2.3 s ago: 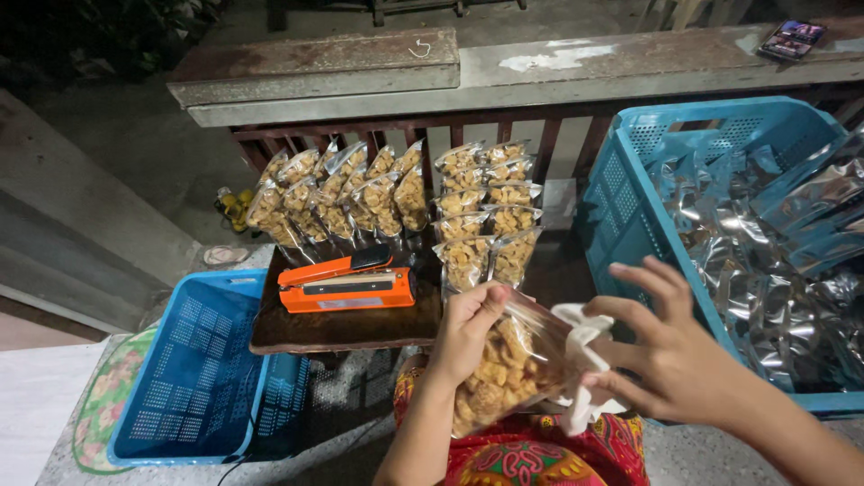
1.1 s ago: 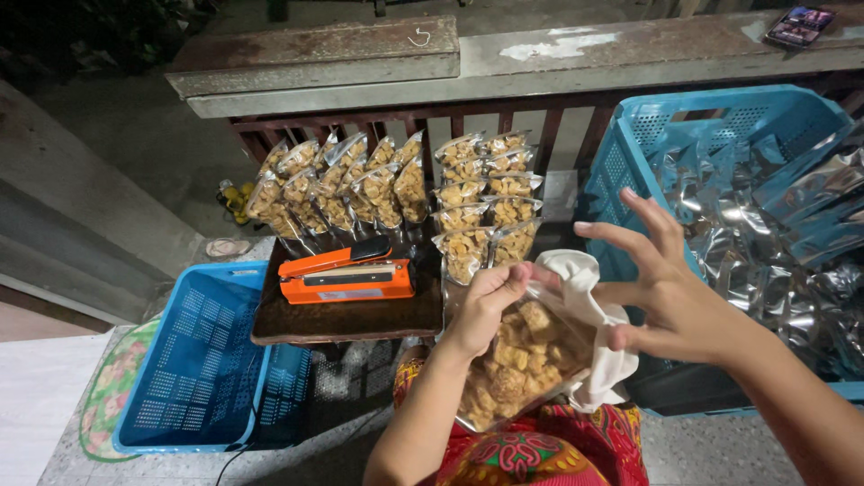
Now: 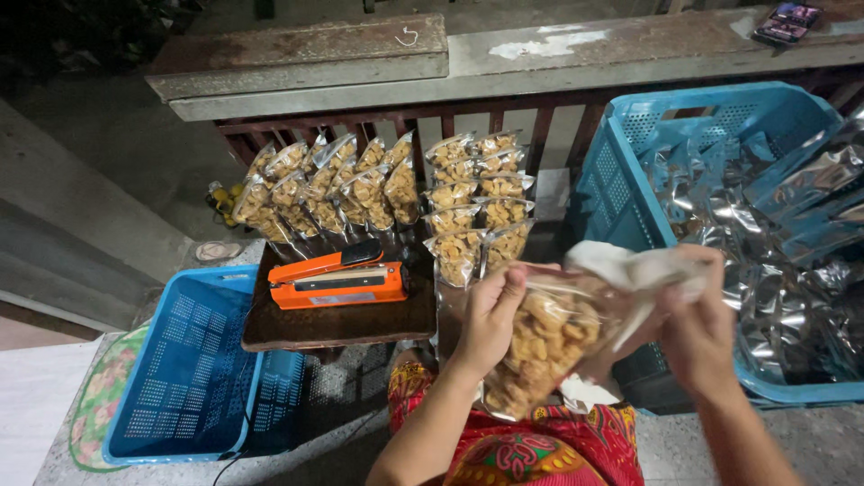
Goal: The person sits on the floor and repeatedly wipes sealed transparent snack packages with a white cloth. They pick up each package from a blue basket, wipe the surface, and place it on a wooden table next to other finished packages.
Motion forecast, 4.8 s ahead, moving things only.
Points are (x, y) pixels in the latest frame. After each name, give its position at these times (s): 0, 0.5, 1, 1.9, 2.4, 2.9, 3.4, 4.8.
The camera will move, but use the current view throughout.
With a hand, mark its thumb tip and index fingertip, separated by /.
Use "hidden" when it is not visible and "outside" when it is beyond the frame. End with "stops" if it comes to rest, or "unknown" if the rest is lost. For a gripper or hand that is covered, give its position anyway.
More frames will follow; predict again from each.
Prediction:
white cloth: (628, 281) (622, 296) (610, 329) (599, 334) (612, 336) (624, 304) (546, 314) (580, 308)
clear and silver snack pouch: (547, 337) (557, 337) (549, 381) (544, 385) (553, 367) (511, 332) (501, 360) (539, 331)
left hand: (513, 268)/(543, 270) (557, 300)/(558, 285) (567, 335)/(557, 321) (557, 331)/(546, 312) (515, 305)/(506, 301) (509, 294)/(513, 290) (522, 298)/(529, 292) (530, 318)/(511, 280)
right hand: (668, 290)/(651, 269) (612, 310)/(601, 295) (588, 336)/(584, 323) (588, 326)/(580, 314) (601, 321)/(591, 317) (654, 283)/(633, 276) (556, 310)/(556, 298) (572, 332)/(562, 317)

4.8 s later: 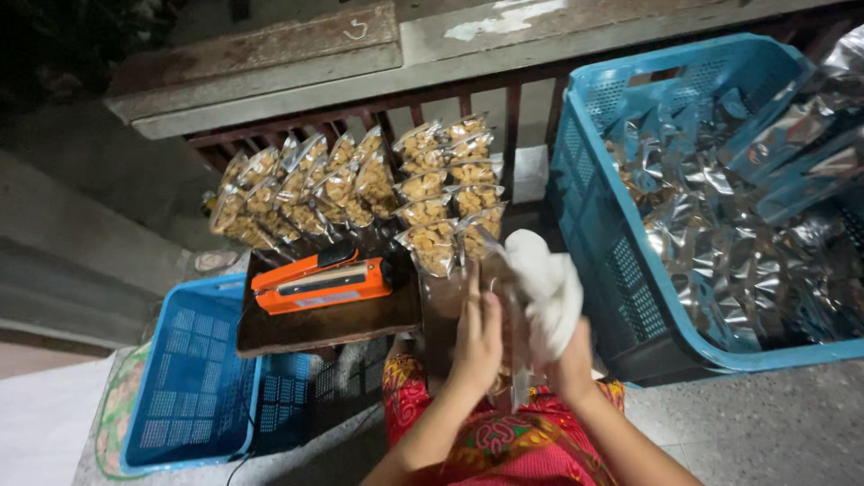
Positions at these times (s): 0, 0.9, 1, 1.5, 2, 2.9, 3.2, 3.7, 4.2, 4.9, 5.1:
white cloth: (547, 290) (513, 277) (504, 259) (501, 249) (498, 293) (522, 302) (553, 285) (477, 293) (484, 275) (504, 291) (503, 311)
clear and silver snack pouch: (506, 317) (463, 288) (465, 285) (464, 263) (454, 242) (442, 230) (462, 229) (451, 245) (451, 254) (441, 245) (419, 247)
left hand: (495, 305)/(478, 267) (449, 313)/(485, 280) (471, 327)/(488, 282) (468, 321)/(474, 270) (447, 279)/(465, 269) (392, 247)/(426, 228) (405, 234)/(411, 217) (413, 277)/(445, 249) (437, 284)/(474, 258) (425, 263)/(432, 238) (378, 258)/(395, 223)
right hand: (539, 315)/(531, 301) (467, 319)/(477, 279) (481, 285)/(488, 252) (465, 308)/(475, 267) (464, 322)/(477, 281) (513, 300)/(508, 278) (526, 317)/(531, 290) (461, 334)/(446, 289) (459, 309)/(456, 273) (477, 324)/(473, 310) (475, 332)/(477, 309)

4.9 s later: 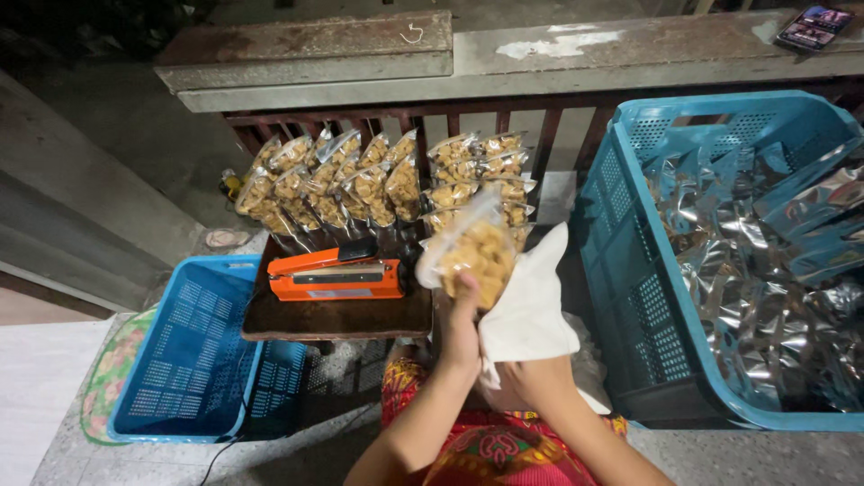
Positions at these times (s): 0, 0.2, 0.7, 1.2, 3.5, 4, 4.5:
white cloth: (529, 311) (525, 330) (530, 351) (538, 362) hidden hidden (738, 314)
clear and silver snack pouch: (473, 257) (452, 256) (433, 265) (442, 258) (266, 224) (274, 221) (274, 221)
left hand: (457, 273)/(463, 248) (412, 261)/(429, 229) (356, 277)/(376, 237) (366, 258)/(393, 224) (248, 219)/(233, 203) (249, 214)/(221, 194) (509, 178)/(510, 145)
right hand: (498, 340)/(495, 326) (494, 348)/(499, 325) (542, 347)/(514, 328) (514, 354)/(515, 332) unknown

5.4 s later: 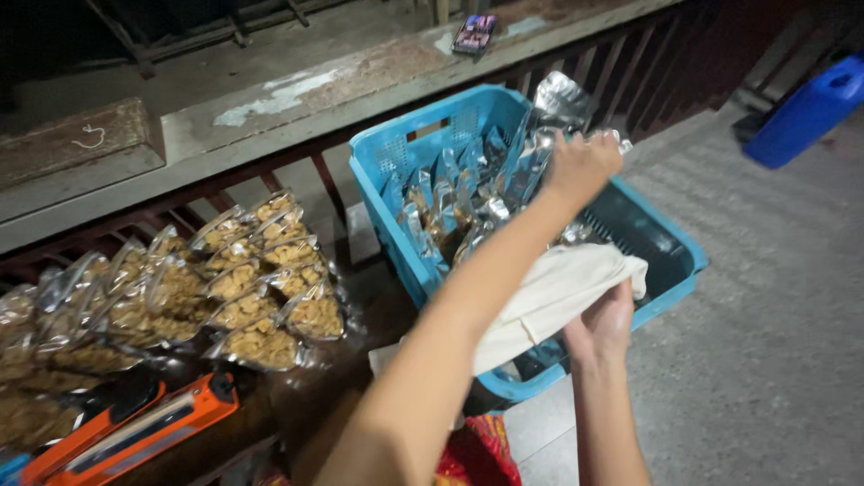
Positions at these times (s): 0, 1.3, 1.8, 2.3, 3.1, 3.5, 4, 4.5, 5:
white cloth: (556, 294) (390, 372) (393, 382) (359, 386) (331, 411) (325, 403) (324, 416) (334, 412) (376, 400)
clear and silver snack pouch: (567, 169) outside outside outside outside outside outside outside outside
left hand: (608, 152)/(602, 140) (250, 407)/(275, 402) (248, 418)/(272, 416) (295, 415)/(301, 396) (295, 386)/(323, 380) (277, 394)/(302, 378) (261, 407)/(294, 384) (262, 412)/(298, 391) (274, 399)/(314, 393)
right hand: (623, 262)/(591, 243) (400, 392)/(380, 353) (392, 389)/(391, 388) (371, 428)/(357, 380) (327, 416)/(299, 393) (328, 413)/(293, 393) (335, 424)/(297, 409) (346, 423)/(312, 409) (395, 416)/(377, 398)

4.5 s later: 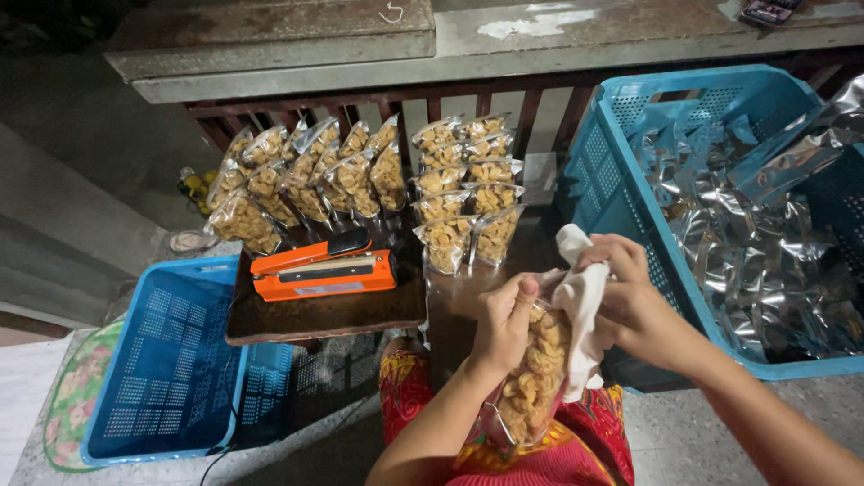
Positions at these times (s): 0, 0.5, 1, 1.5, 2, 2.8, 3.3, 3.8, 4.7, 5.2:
white cloth: (582, 308) (622, 314) (607, 323) (610, 326) (609, 322) (601, 318) (617, 320) (590, 324) (676, 308) (582, 315)
clear and silver snack pouch: (531, 364) (544, 364) (541, 370) (542, 366) (546, 359) (536, 357) (540, 356) (533, 357) (570, 380) (538, 389)
left hand: (534, 279)/(550, 278) (537, 275)/(559, 287) (558, 274)/(587, 299) (553, 269)/(586, 293) (555, 268)/(587, 288) (543, 261)/(575, 279) (536, 267)/(565, 286) (546, 279)/(550, 288) (571, 327)/(560, 308) (548, 320)/(537, 301)
right hand: (585, 323)/(564, 297) (639, 336)/(626, 313) (606, 321)/(582, 281) (606, 317)/(582, 284) (609, 310)/(622, 296) (603, 304)/(623, 300) (634, 307)/(644, 323) (610, 334)/(592, 310) (643, 296)/(633, 275) (575, 321)/(560, 297)

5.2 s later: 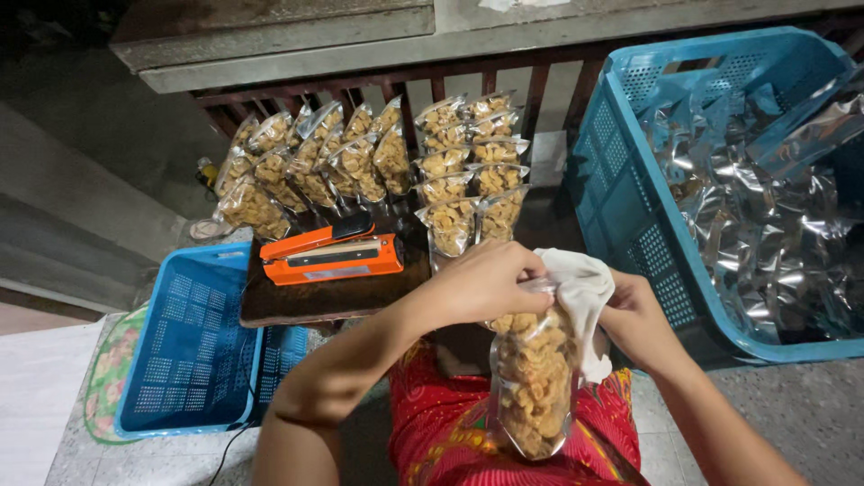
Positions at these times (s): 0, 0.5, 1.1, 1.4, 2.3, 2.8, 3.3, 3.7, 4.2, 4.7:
white cloth: (583, 297) (583, 302) (580, 304) (590, 301) (536, 287) (526, 288) (534, 275) (531, 303) (553, 331) (516, 298)
clear and silver snack pouch: (535, 371) (534, 367) (531, 366) (533, 356) (509, 327) (500, 314) (489, 265) (465, 231) (495, 232) (502, 212)
left hand: (544, 302)/(535, 283) (547, 299)/(540, 286) (527, 303)/(513, 286) (495, 287)/(484, 284) (490, 341)/(537, 331) (485, 337)/(530, 290) (483, 300)/(516, 273) (412, 241)/(465, 226) (433, 211)/(463, 220) (437, 218)/(499, 198)
right hand: (576, 304)/(561, 279) (585, 305)/(573, 274) (585, 306)/(568, 280) (599, 304)/(584, 283) (528, 287)/(523, 254) (495, 324)/(532, 263) (489, 304)/(503, 275) (506, 317)/(510, 282) (580, 288)/(555, 268) (511, 341)/(492, 294)

